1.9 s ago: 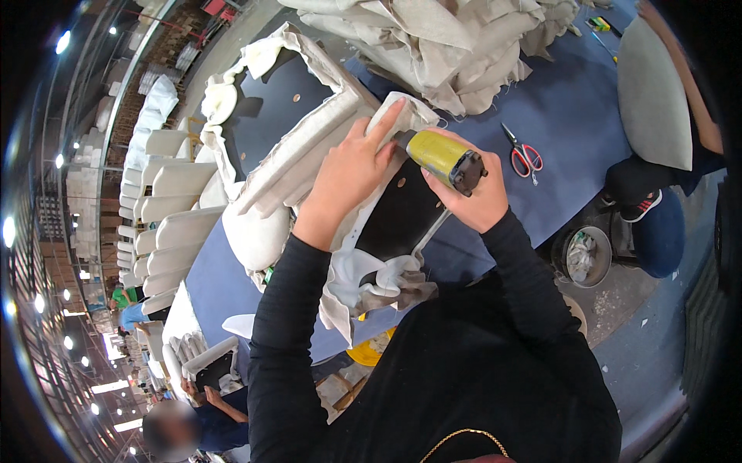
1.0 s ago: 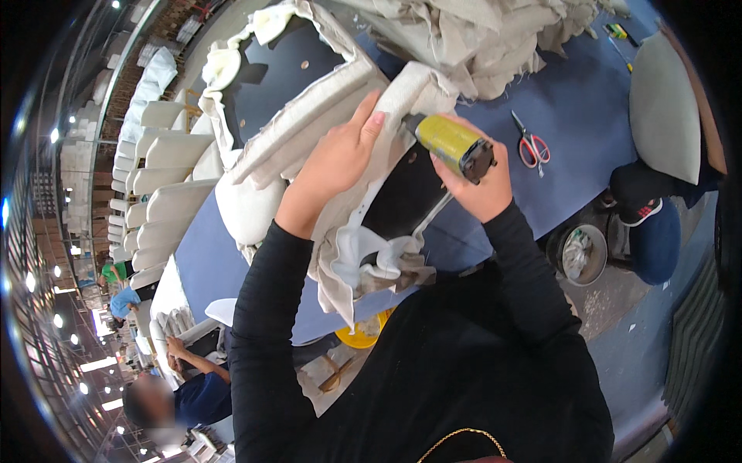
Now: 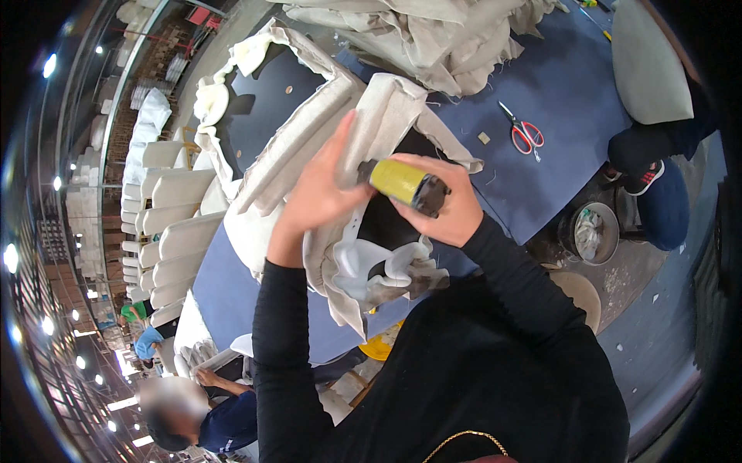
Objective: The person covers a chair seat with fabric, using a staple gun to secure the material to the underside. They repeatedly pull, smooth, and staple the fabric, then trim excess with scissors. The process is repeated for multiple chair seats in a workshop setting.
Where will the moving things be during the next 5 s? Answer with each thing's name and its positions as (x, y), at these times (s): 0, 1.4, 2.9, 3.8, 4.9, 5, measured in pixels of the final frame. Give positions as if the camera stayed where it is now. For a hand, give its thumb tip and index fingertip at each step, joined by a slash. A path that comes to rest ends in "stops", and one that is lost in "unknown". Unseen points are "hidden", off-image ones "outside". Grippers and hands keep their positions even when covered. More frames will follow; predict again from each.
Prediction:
fabric-covered chair seat: (380, 197) (377, 203) (374, 198) (396, 325) (424, 221) (422, 222)
yellow pneumatic staple gun: (406, 185) (404, 197) (382, 236) (539, 182) (532, 169) (532, 169)
left hand: (361, 169)/(352, 111) (363, 185)/(359, 128) (340, 219)/(348, 159) (337, 368)/(324, 353) (378, 306)/(385, 288) (376, 300)/(384, 283)
right hand: (400, 200)/(392, 158) (403, 211)/(390, 169) (391, 254)/(367, 203) (524, 174)/(520, 156) (516, 205)/(518, 173) (509, 201)/(510, 167)

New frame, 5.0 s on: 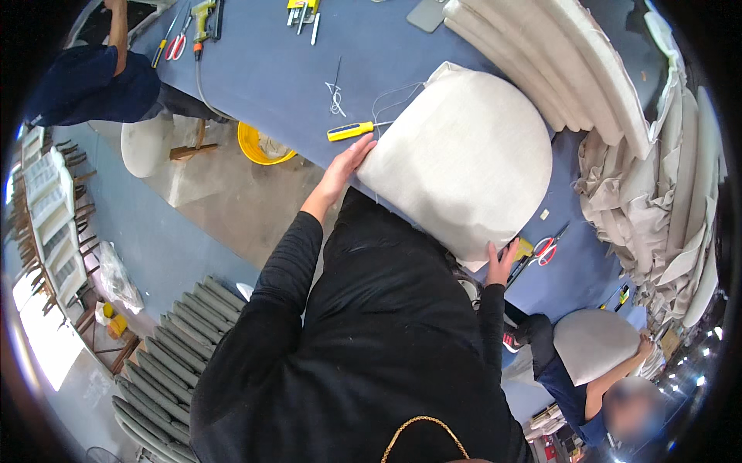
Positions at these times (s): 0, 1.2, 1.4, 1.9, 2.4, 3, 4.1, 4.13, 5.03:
fabric-covered chair seat: (461, 162) (464, 161) (466, 162) (467, 161) (463, 165) (470, 162) (518, 207) (525, 216) (538, 207)
left hand: (356, 141)/(373, 134) (382, 124)/(382, 124) (361, 125)/(368, 132) (385, 139)/(378, 118) (348, 146)/(362, 138) (400, 165)/(399, 118) (424, 119)/(439, 108) (428, 110)/(447, 108) (349, 131)/(344, 113)
right hand: (491, 242)/(518, 236) (511, 192)/(541, 194) (519, 201)/(534, 198) (502, 232)/(519, 225) (526, 236)/(536, 232) (492, 261)/(478, 243) (571, 273)/(578, 250) (584, 285)/(588, 263) (530, 330)/(594, 326)

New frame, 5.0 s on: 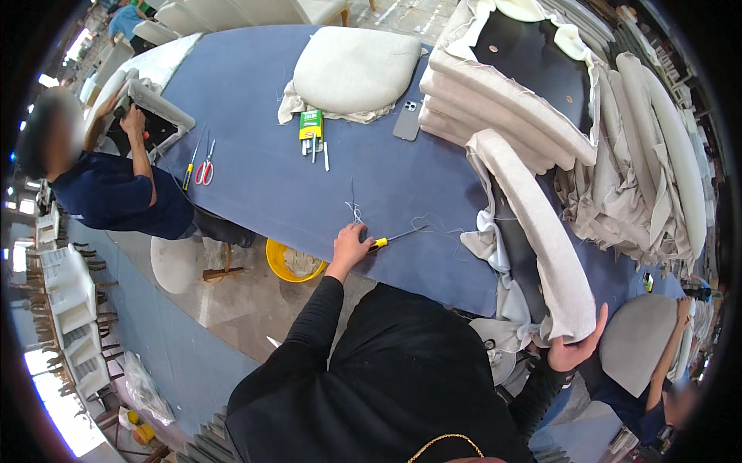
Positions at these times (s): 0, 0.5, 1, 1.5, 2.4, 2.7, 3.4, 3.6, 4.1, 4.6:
fabric-covered chair seat: (527, 243) (567, 270) (557, 296) (558, 288) (564, 297) (583, 283) (610, 267) (630, 274) (589, 226) (595, 224)
red and white handled scissors: (563, 277) (563, 277) (563, 277) (563, 277) (563, 277) (563, 277) (563, 277) (563, 277) (565, 277) (605, 291)
yellow-handled screwdriver: (390, 240) (399, 236) (431, 249) stops
left hand: (371, 239)/(363, 225) (390, 239)/(385, 231) (536, 357)/(542, 331) (586, 407)/(601, 398) (516, 304)/(514, 298) (462, 300)/(465, 289) (473, 308)/(477, 302) (475, 274)/(479, 266) (566, 268)/(579, 260) (570, 294)/(586, 299)
right hand: (557, 329)/(608, 303) (574, 361)/(615, 360) (544, 356)/(571, 337) (546, 389)/(563, 370) (552, 381)/(573, 381) (559, 352)/(598, 350) (603, 224)/(653, 205) (622, 241)/(671, 235) (543, 257)/(564, 252) (612, 286)/(600, 286)

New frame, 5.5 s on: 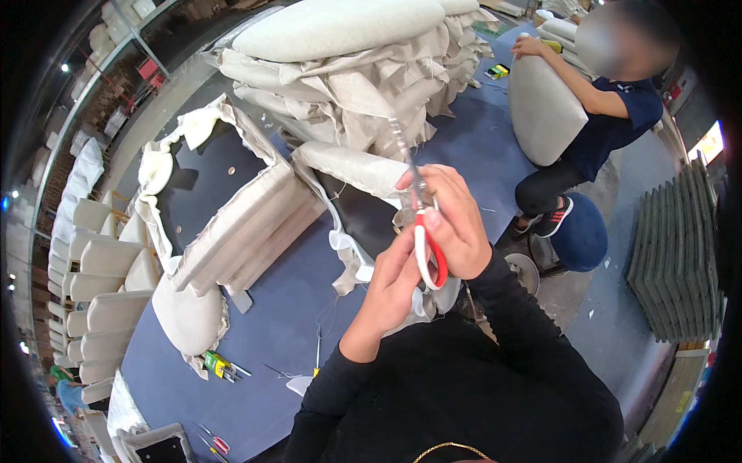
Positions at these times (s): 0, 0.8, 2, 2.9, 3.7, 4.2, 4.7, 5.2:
fabric-covered chair seat: (371, 208) (379, 200) (383, 225) (383, 224) (378, 227) (380, 226) (376, 230) (373, 233)
red and white handled scissors: (422, 226) (395, 273) (402, 240) (401, 240) (413, 248) (411, 245) (414, 252) (422, 251)
beige fabric scrap: hidden hidden (398, 205) (396, 210) (391, 211) (392, 209) (385, 215) (385, 214)
left hand: (422, 245)/(431, 221) (415, 271)/(400, 255) (399, 261)/(382, 238) (399, 256)/(384, 237) (410, 271)/(388, 244) (406, 265)/(390, 240) (416, 271)/(393, 251) (422, 273)/(406, 258)
right hand: (433, 214)/(419, 190) (425, 190)/(411, 173) (389, 205)/(388, 203) (386, 212)/(384, 207) (389, 207)/(384, 202) (384, 207)/(382, 202) (377, 213)/(378, 206) (378, 206)/(377, 202)

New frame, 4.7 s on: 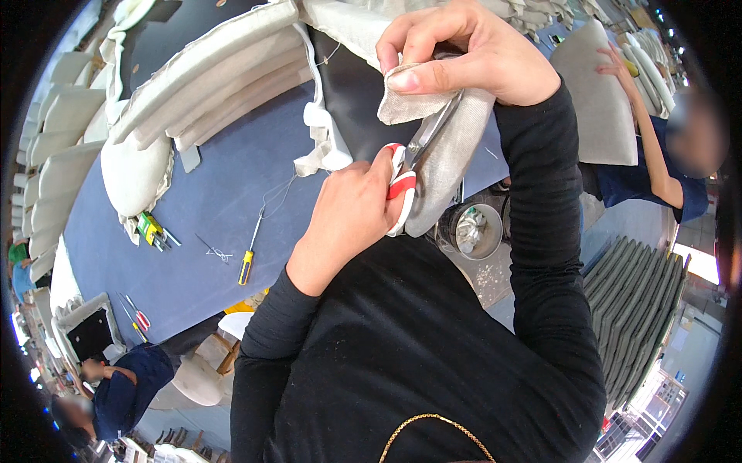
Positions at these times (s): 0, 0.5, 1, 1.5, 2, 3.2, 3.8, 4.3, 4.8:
fabric-covered chair seat: (388, 113) (381, 117) (375, 118) (374, 118) (400, 118) (415, 126) (433, 139) (428, 172) (404, 151)
red and white handled scissors: (409, 162) (419, 165) (419, 171) (418, 183) (413, 186) (326, 192) (293, 198) stops
beige fabric scrap: (412, 100) (411, 98) (411, 98) (404, 112) (408, 115) (402, 44) (451, 126) hidden hidden
left hand: (404, 185)/(386, 151) (411, 192)/(399, 165) (404, 199)/(393, 182) (413, 206)/(393, 185) (407, 210)/(399, 197) (332, 203)/(320, 192) (381, 79)/(397, 46) (413, 174)/(464, 158) (429, 179)/(473, 129)
right hand: (401, 91)/(407, 84) (407, 82)/(408, 77) (409, 88)/(425, 87) (402, 104)/(417, 100) (398, 109)/(409, 103) (424, 17)/(412, 24) (465, 127)/(452, 133) (474, 219)/(480, 214) (472, 171)/(489, 104)

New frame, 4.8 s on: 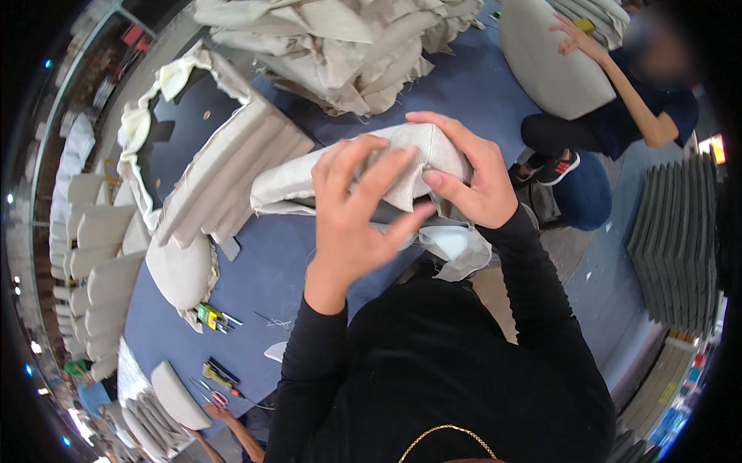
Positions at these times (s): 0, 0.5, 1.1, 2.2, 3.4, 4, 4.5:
fabric-covered chair seat: (371, 185) (303, 205) (305, 202) (318, 156) (317, 141) (331, 138) (342, 134)
left hand: (400, 198)/(402, 146) (348, 187)/(331, 181) (371, 211)/(361, 186) (307, 123)/(305, 94) (316, 120)/(303, 85) (336, 119)/(310, 77) (346, 107)/(324, 73)
right hand: (424, 176)/(416, 119) (351, 163)/(334, 120) (367, 166)/(347, 120) (320, 119)/(328, 115) (329, 113)/(341, 111) (347, 130)/(356, 115) (360, 102)/(364, 104)

